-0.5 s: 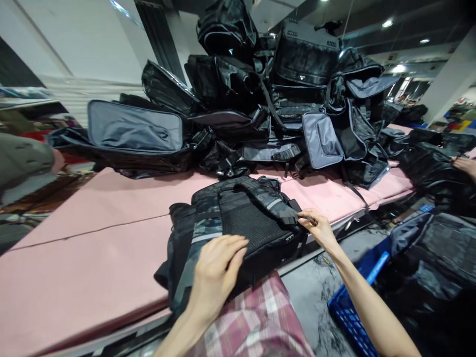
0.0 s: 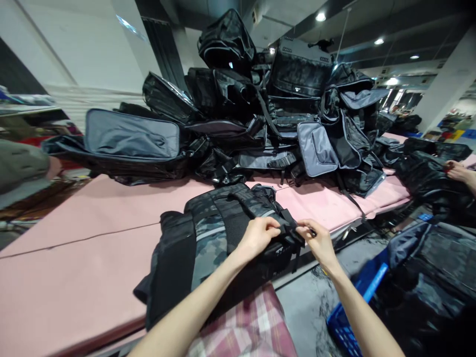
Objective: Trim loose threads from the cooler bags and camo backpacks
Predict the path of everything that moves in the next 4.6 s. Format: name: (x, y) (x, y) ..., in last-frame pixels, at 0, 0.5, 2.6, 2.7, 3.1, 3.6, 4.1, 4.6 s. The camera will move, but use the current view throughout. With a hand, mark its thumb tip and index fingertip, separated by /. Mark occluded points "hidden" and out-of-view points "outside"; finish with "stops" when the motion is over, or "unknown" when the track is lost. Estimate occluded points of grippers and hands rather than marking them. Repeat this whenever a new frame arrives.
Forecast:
black camo cooler backpack: (219, 253) (220, 248) hidden hidden (215, 254) (195, 259) (203, 257) (208, 252)
small metal thread snips: (309, 231) (290, 226) hidden hidden (253, 263) (247, 261) (240, 273) (242, 269)

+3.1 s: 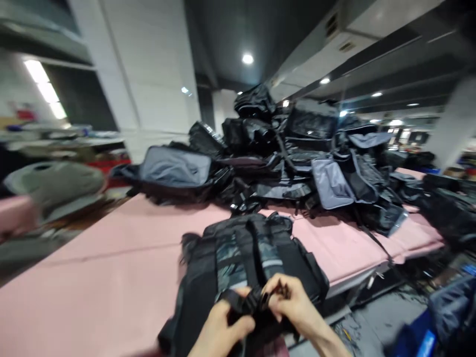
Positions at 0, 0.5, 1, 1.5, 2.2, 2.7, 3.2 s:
black camo cooler backpack: (245, 278) (229, 280) (234, 280) (238, 276) (235, 279) (241, 275) (243, 276)
small metal thread snips: (281, 292) (277, 288) (267, 303) (267, 300) (263, 278) (266, 274) (255, 281)
left hand: (255, 315)/(252, 311) (239, 306)/(241, 309) (241, 321)/(245, 325) (206, 289)/(218, 291) (237, 299)/(244, 288) (233, 283)/(236, 282) (240, 286)/(242, 280)
right hand: (261, 306)/(263, 301) (263, 294)/(265, 295) (257, 313)/(254, 316) (256, 313)/(254, 303) (250, 283)/(252, 293) (256, 282)/(257, 267) (258, 286)/(255, 278)

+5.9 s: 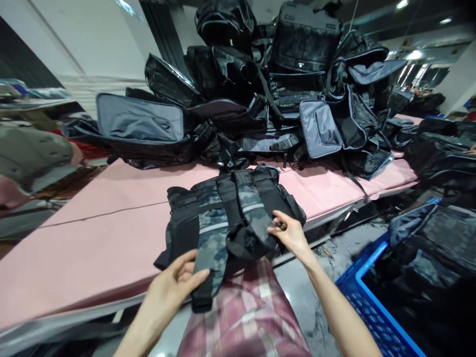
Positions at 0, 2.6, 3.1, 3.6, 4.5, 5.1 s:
black camo cooler backpack: (227, 220) (236, 242) (230, 245) (228, 240) (227, 232) (229, 237)
small metal thread snips: (280, 225) (302, 223) (304, 262) (285, 199) (272, 189) (271, 183)
right hand: (270, 229)/(272, 216) (294, 227)/(295, 218) (298, 261)/(297, 257) (283, 202)/(287, 195) (272, 189)/(273, 190) (269, 181)/(270, 182)

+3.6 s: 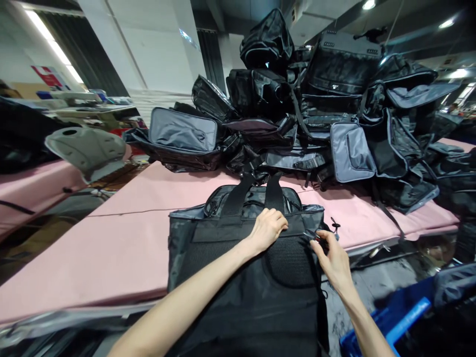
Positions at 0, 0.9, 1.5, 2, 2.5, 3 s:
black camo cooler backpack: (249, 278) (249, 268) (251, 276) (242, 273) (238, 283) (241, 287)
small metal thread snips: (314, 238) (300, 223) (300, 216) (245, 226) (253, 211) (336, 318)
left hand: (288, 227)/(286, 226) (278, 212)/(278, 219) (208, 222)/(212, 222) (226, 217)/(226, 222) (204, 282)/(210, 264) (215, 247)/(220, 234)
right hand: (313, 242)/(316, 233) (301, 223)/(301, 224) (298, 214)/(298, 214) (250, 225)/(252, 224) (252, 214)/(254, 214) (324, 310)/(324, 312)

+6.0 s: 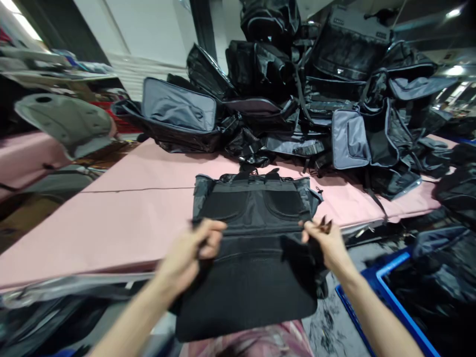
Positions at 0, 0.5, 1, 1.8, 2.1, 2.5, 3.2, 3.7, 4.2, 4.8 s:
black camo cooler backpack: (251, 253) (245, 245) (248, 246) (249, 245) (249, 246) (251, 244) (248, 247) (245, 246) (249, 248) (249, 251)
small metal thread snips: (324, 225) (286, 232) (279, 229) (286, 221) (279, 222) (283, 221) (278, 242) (274, 230) (275, 227) (279, 231)
left hand: (226, 223)/(234, 231) (265, 229)/(264, 237) (259, 222)/(258, 233) (261, 225)/(259, 235) (264, 228)/(262, 236) (262, 228)/(259, 234) (262, 235)/(260, 239) (262, 227)/(259, 235) (263, 232)/(264, 239) (262, 238)/(262, 231)
right hand: (314, 218)/(319, 231) (266, 233)/(270, 253) (282, 232)/(283, 223) (284, 225)/(286, 221) (282, 225)/(282, 221) (282, 223)/(282, 221) (282, 228)/(271, 232) (280, 234)/(279, 230) (279, 231)/(277, 228) (264, 228)/(265, 236)

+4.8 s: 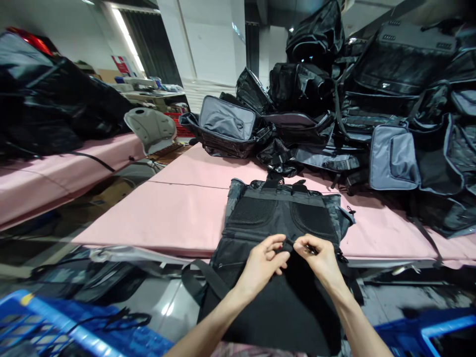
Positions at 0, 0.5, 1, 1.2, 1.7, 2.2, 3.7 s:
small metal thread snips: (310, 249) (297, 241) (293, 239) (293, 240) (297, 245) (304, 250) (300, 244)
left hand: (292, 252)/(291, 245) (281, 239)/(281, 240) (283, 244)/(285, 247) (282, 244)/(284, 248) (280, 251)/(282, 254) (286, 255)/(286, 258) (291, 246)/(293, 243)
right hand: (294, 243)/(294, 251) (303, 247)/(300, 243) (300, 243)/(297, 240) (301, 244)/(298, 240) (301, 247)/(299, 243) (298, 253)/(297, 247) (304, 248)/(300, 243)

